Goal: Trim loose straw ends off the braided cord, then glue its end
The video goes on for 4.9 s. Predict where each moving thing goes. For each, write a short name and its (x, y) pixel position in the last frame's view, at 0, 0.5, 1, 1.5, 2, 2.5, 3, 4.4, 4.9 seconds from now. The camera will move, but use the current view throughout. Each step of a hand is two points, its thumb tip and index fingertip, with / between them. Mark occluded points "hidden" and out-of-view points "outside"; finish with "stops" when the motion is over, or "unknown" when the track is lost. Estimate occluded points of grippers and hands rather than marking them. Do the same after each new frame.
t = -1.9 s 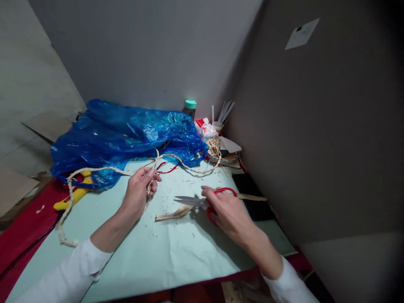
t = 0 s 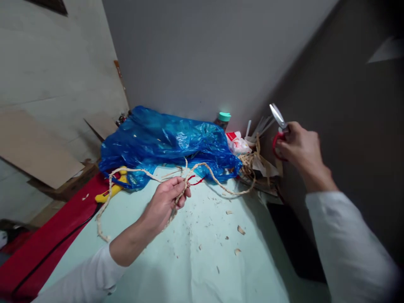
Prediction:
red-handled scissors: (282, 129) (222, 209) (226, 209) (229, 206) (227, 205) (216, 209) (213, 211) (224, 209) (229, 208)
braided straw cord: (186, 181) (188, 186) (199, 197) (205, 204) (201, 200) (198, 197) (199, 198) (204, 207) (207, 208)
left hand: (191, 182)/(188, 189) (190, 185)/(191, 184) (200, 200)/(198, 193) (207, 208)/(204, 193) (200, 202)/(201, 203) (195, 200)/(202, 200) (195, 203)/(200, 216) (206, 208)/(204, 207) (208, 213)/(204, 212)
right hand: (274, 134)/(277, 133) (207, 207)/(214, 207) (207, 207)/(214, 202) (210, 208)/(220, 203) (213, 207)/(219, 203) (206, 216)/(213, 207) (217, 216)/(214, 213) (204, 210)/(208, 213) (211, 209)/(216, 213)

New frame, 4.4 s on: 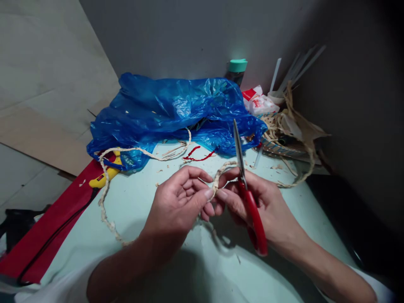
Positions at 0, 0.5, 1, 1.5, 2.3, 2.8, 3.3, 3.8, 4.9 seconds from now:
red-handled scissors: (246, 189) (253, 187) (248, 187) (250, 188) (253, 193) (240, 194) (230, 194) (228, 197) (271, 162)
braided straw cord: (215, 187) (219, 188) (207, 179) (218, 188) (217, 187) (205, 174) (203, 172) (202, 172) (219, 185)
left hand: (217, 188)/(214, 187) (220, 194)/(216, 193) (208, 181)/(206, 178) (218, 193)/(212, 193) (215, 187)/(214, 187) (207, 176)/(207, 178) (209, 182)/(205, 182) (211, 178)/(198, 181) (207, 193)/(211, 201)
right hand: (214, 191)/(221, 195) (225, 188)/(233, 195) (220, 193)/(232, 190) (216, 190)/(230, 199) (222, 192)/(231, 202) (221, 194)/(232, 196) (219, 200)/(224, 196) (233, 204)/(235, 208) (238, 168)/(242, 161)

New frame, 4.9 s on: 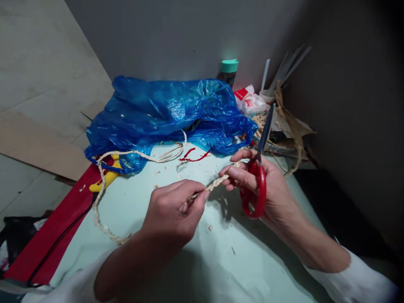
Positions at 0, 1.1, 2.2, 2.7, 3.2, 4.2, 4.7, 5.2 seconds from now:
red-handled scissors: (258, 162) (274, 159) (295, 144) (256, 179) (232, 189) (229, 190) (244, 170) (261, 165)
braided straw cord: (213, 184) (215, 181) (210, 174) (198, 172) (197, 176) (208, 173) (204, 178) (211, 184)
left hand: (203, 192)/(206, 199) (203, 186)/(208, 194) (201, 182)/(203, 180) (199, 179)/(201, 171) (198, 182)/(203, 172) (198, 184)/(206, 184) (208, 187)/(210, 184) (206, 192)/(214, 196)
right hand: (229, 168)/(234, 161) (236, 162)/(249, 149) (253, 147)/(270, 136) (227, 181)/(245, 177) (226, 196)/(233, 192) (239, 192)/(234, 192) (221, 176)/(219, 171) (225, 174)/(236, 171)

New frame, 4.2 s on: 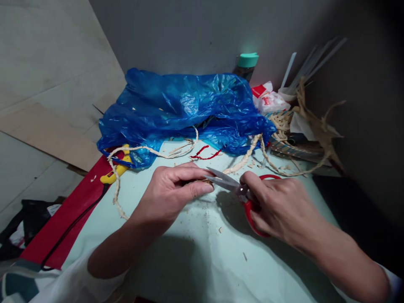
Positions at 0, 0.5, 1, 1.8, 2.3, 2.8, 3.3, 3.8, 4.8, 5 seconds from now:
red-handled scissors: (243, 192) (265, 173) (288, 168) (308, 158) (246, 190) (248, 188) (244, 193) (240, 193) (236, 189) (245, 182)
braided straw cord: (224, 173) (219, 178) (227, 185) (227, 181) (212, 174) (216, 173) (218, 176) (220, 174) (223, 171) (219, 174)
left hand: (213, 184)/(222, 184) (224, 188)/(227, 185) (220, 193)/(228, 198) (217, 184)/(219, 204) (203, 179)/(212, 192) (206, 176)/(212, 194) (206, 183)/(215, 194) (207, 181)/(212, 197) (211, 180)/(212, 198) (213, 176)/(216, 186)
right hand: (254, 195)/(248, 195) (239, 177)/(234, 171) (245, 175)/(257, 173) (263, 159)/(281, 157) (239, 196)/(248, 193) (248, 194)/(251, 188) (247, 198)/(247, 193) (251, 200)/(247, 199) (244, 194)/(239, 193) (241, 187)/(240, 189)

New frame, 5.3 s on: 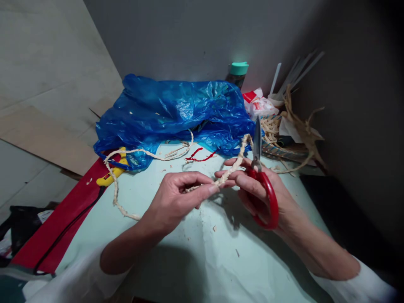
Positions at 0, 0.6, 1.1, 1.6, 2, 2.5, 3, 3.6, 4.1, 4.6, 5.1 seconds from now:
red-handled scissors: (258, 170) (273, 169) (290, 160) (282, 163) (271, 167) (278, 162) (278, 165) (239, 185) (237, 190) (236, 186) (248, 172)
braided straw cord: (220, 181) (224, 188) (220, 176) (223, 185) (225, 192) (224, 183) (221, 186) (211, 171) (221, 181) (216, 171) (217, 181)
left hand: (218, 186)/(217, 195) (217, 193)/(214, 202) (206, 181)/(213, 189) (216, 188)/(217, 207) (220, 195)/(221, 200) (212, 189)/(212, 207) (217, 200)/(217, 196) (209, 180)/(219, 175) (215, 192)/(222, 207) (212, 184)/(219, 192) (214, 188)/(222, 192)
right hand: (233, 172)/(229, 167) (233, 176)/(244, 176) (254, 160)/(269, 156) (241, 174)/(247, 155) (231, 180)/(248, 172) (244, 164)/(255, 156) (235, 173)/(248, 160) (232, 190)/(233, 176) (239, 193)/(235, 174) (244, 189)/(234, 189) (227, 174)/(225, 175)

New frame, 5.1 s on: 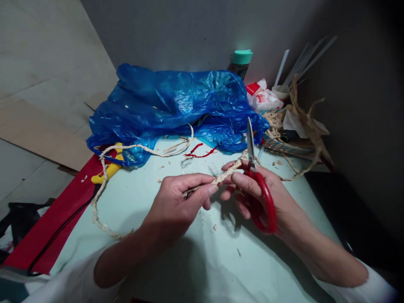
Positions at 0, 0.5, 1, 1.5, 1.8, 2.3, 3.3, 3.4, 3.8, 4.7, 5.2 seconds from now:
red-handled scissors: (253, 169) (287, 155) (301, 148) (353, 135) (333, 137) (290, 162) (241, 188) (248, 178) (279, 169) (256, 183) (246, 182)
braided straw cord: (219, 179) (227, 178) (225, 172) (223, 163) (218, 162) (200, 157) (211, 179) (216, 177) (224, 181) (218, 177) (211, 172)
left hand: (216, 186)/(224, 191) (215, 182)/(221, 191) (211, 179)/(210, 194) (202, 172)/(204, 173) (195, 167)/(202, 163) (190, 161)/(192, 162) (209, 184)/(217, 187) (211, 185)/(219, 178) (211, 187)/(226, 184) (212, 179)/(223, 173) (204, 176)/(216, 176)
right hand: (230, 172)/(227, 172) (252, 157)/(258, 156) (266, 148)/(272, 150) (296, 136)/(310, 132) (281, 140)/(291, 137) (253, 164)/(267, 163) (248, 191)/(243, 192) (239, 186)/(244, 190) (251, 172)/(243, 170) (236, 182)/(249, 189) (242, 188)/(247, 184)

